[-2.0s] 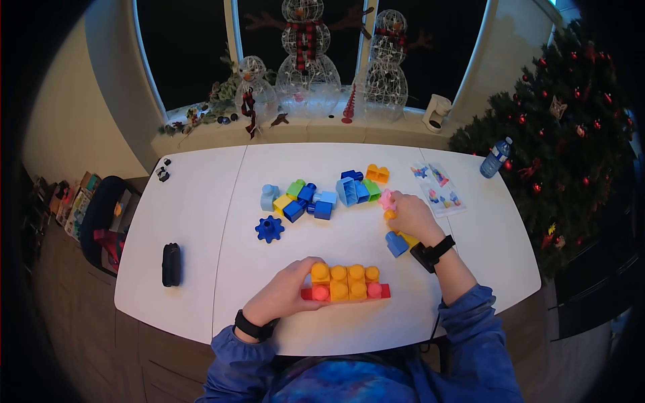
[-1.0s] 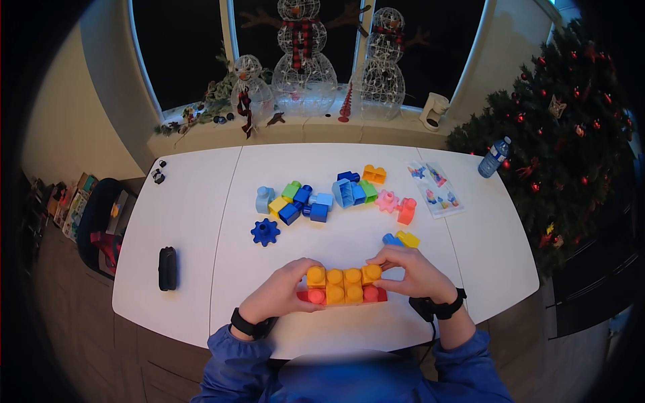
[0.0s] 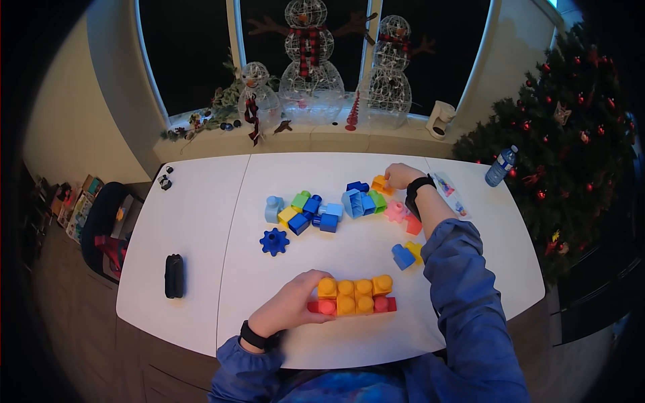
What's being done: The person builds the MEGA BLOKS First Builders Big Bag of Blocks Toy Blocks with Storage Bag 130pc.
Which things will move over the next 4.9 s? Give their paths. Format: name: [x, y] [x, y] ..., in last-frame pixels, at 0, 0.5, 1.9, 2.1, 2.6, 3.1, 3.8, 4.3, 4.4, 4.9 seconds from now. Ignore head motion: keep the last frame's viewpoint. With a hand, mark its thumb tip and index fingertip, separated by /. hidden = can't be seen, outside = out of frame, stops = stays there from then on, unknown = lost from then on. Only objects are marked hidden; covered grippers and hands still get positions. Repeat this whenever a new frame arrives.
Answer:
orange two-stud block: [382, 185] [381, 174] [358, 281] stops
light blue block with peg: [274, 209] [274, 209] [274, 209] [275, 207] [276, 205] [316, 264] [341, 299] stops
left hand: [330, 318]/[332, 281] [331, 318]/[332, 282] [323, 312]/[325, 264] [292, 227]/[282, 203] [276, 209]/[269, 197] [309, 278]/[308, 246] [335, 311]/[346, 289] [340, 310]/[345, 278] [342, 308]/[341, 272] [344, 308]/[342, 274]
right hand: [384, 187]/[385, 179] [383, 184]/[387, 171] [389, 292]/[377, 262] [394, 294]/[383, 265] [384, 290]/[378, 265] [382, 290]/[374, 262] [379, 289]/[374, 262] [381, 289]/[376, 259] [389, 275]/[385, 247] [412, 220]/[418, 211]

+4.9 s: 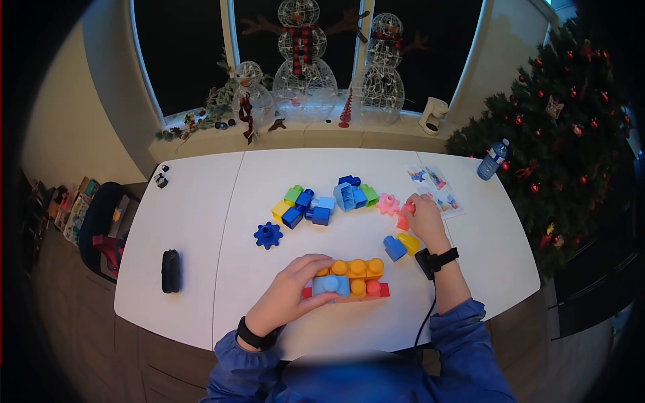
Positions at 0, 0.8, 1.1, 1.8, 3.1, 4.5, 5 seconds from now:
coral block with peg: [405, 216] [366, 284] stops
yellow block: [280, 211] [280, 211] [280, 211] [280, 211] [304, 239] [318, 264] [318, 264]
dark blue block: [292, 217] [292, 217] [292, 217] [292, 217] [292, 217] [301, 221] [325, 235]
left hand: [336, 297]/[333, 263] [336, 298]/[333, 264] [335, 297]/[332, 263] [333, 297]/[332, 263] [300, 254]/[303, 222] [306, 228]/[296, 210] [327, 253]/[322, 213]
right hand: [403, 212]/[409, 203] [379, 291]/[366, 278] [376, 295]/[364, 279] [369, 294]/[366, 273] [370, 294]/[368, 274] [369, 294]/[366, 274] [368, 275]/[367, 239]

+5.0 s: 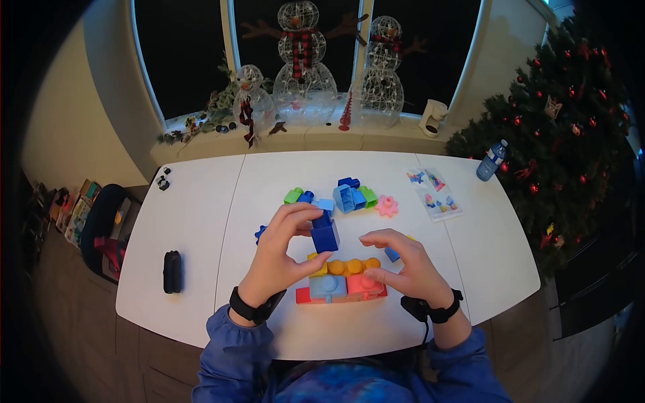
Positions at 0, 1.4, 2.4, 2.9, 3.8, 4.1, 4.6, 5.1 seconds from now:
dark blue block: [324, 235] [337, 262] stops
dark blue block: [320, 217] [320, 217] [353, 224] [358, 259] stops
yellow block: [406, 242] [406, 242] [406, 242] [406, 242] [405, 240] [408, 241] [375, 256] [375, 258]
left hand: [325, 253]/[320, 214] [330, 294]/[324, 252] [330, 294]/[325, 254] [330, 293]/[324, 251] [329, 293]/[325, 251] [329, 293]/[325, 252] [330, 293]/[326, 251] [324, 290]/[325, 252]
right hand: [366, 275]/[365, 239] [350, 242]/[341, 228] [363, 238]/[357, 213] [371, 266]/[359, 242] [404, 246]/[405, 233] [407, 247]/[407, 229] [374, 267]/[378, 249] [372, 270]/[379, 255]

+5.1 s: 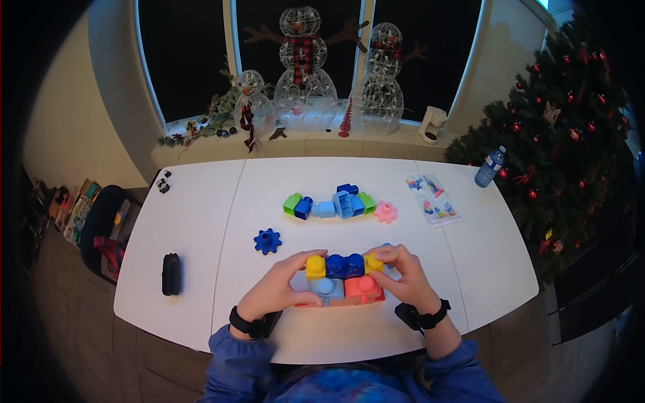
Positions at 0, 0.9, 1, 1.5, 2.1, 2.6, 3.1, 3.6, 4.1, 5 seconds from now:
green block: [292, 204] [294, 206] [292, 202] [313, 249] [313, 262] [314, 257] stops
dark blue block: [303, 208] [303, 208] [303, 208] [303, 208] [303, 208] [306, 208] [299, 203] [336, 250] [336, 258] [335, 252]
left hand: [322, 294]/[324, 256] [288, 209]/[294, 199] [287, 207]/[291, 194] [306, 264]/[302, 237] [307, 274]/[303, 248] [311, 216]/[309, 198] [299, 214]/[304, 188] [335, 265]/[338, 237] [332, 272]/[330, 240] [334, 276]/[325, 253]
right hand: [370, 275]/[376, 260] [370, 276]/[377, 260] [369, 276]/[378, 259] [368, 276]/[378, 259] [369, 275]/[377, 259] [368, 275]/[377, 259] [369, 275]/[377, 259] [368, 275]/[377, 258] [368, 275]/[377, 259] [362, 188]/[357, 180]

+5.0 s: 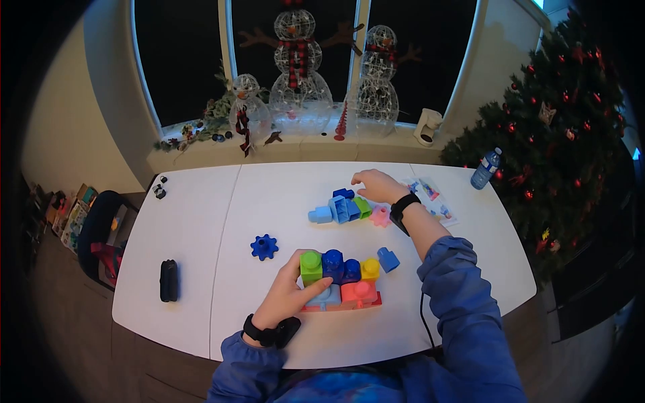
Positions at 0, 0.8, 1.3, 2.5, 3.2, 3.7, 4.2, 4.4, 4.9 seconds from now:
dark blue block: [344, 193] [358, 194] [354, 262] [348, 265] stops
green block: [362, 207] [362, 207] [362, 207] [364, 210] [373, 253] stops
medium blue block: [388, 259] [388, 259] [388, 259] [388, 259] [388, 259] [388, 259] [388, 259] [388, 263] [356, 229]
left hand: [331, 282]/[321, 259] [330, 278]/[323, 254] [330, 273]/[323, 249] [329, 273]/[322, 248] [330, 272]/[322, 247] [329, 270]/[323, 246] [332, 294]/[315, 253] stops
right hand: [358, 193]/[353, 184] [371, 197]/[369, 183] [360, 261]/[359, 247] [358, 205]/[363, 192] [375, 265]/[374, 240] [357, 266]/[372, 238] [378, 240]/[383, 224] [380, 261]/[385, 242] [367, 239]/[370, 202]

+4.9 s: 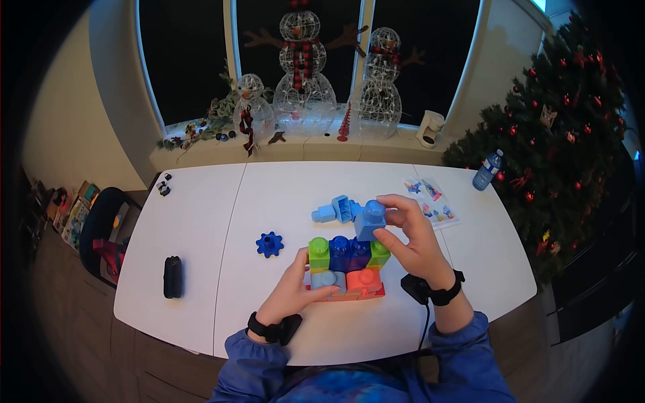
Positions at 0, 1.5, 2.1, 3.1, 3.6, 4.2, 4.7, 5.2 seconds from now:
medium blue block: [370, 221] [342, 244] stops
medium blue block: [356, 210] [356, 206] [362, 239] [363, 245] stops
light blue curved block: [342, 209] [342, 209] [342, 209] [342, 209] [344, 193] [356, 225] stops
right hand: [374, 235]/[378, 199] [356, 209]/[353, 192] [371, 249]/[366, 226] [337, 199]/[334, 180] [345, 201]/[341, 185] [359, 235]/[354, 207] [357, 237]/[352, 212] [330, 221]/[319, 202]

